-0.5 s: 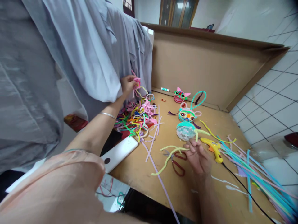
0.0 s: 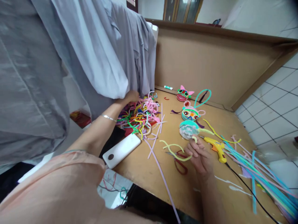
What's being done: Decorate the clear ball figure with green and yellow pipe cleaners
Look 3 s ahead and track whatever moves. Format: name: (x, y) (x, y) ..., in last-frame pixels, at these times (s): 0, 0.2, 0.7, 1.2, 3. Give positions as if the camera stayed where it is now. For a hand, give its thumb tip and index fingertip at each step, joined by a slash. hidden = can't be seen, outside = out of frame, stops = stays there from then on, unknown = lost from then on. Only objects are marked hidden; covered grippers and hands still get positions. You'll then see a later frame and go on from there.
single pale yellow pipe cleaner: hidden hidden hidden (147, 85) (202, 138)
left hand: (140, 97)/(139, 97) (138, 90)/(141, 87) (142, 103)/(142, 100) (149, 81)/(151, 83) unknown
right hand: (194, 147)/(194, 138) (191, 147)/(192, 139) (197, 145)/(194, 144) (191, 138)/(185, 141) (201, 133)/(196, 142)

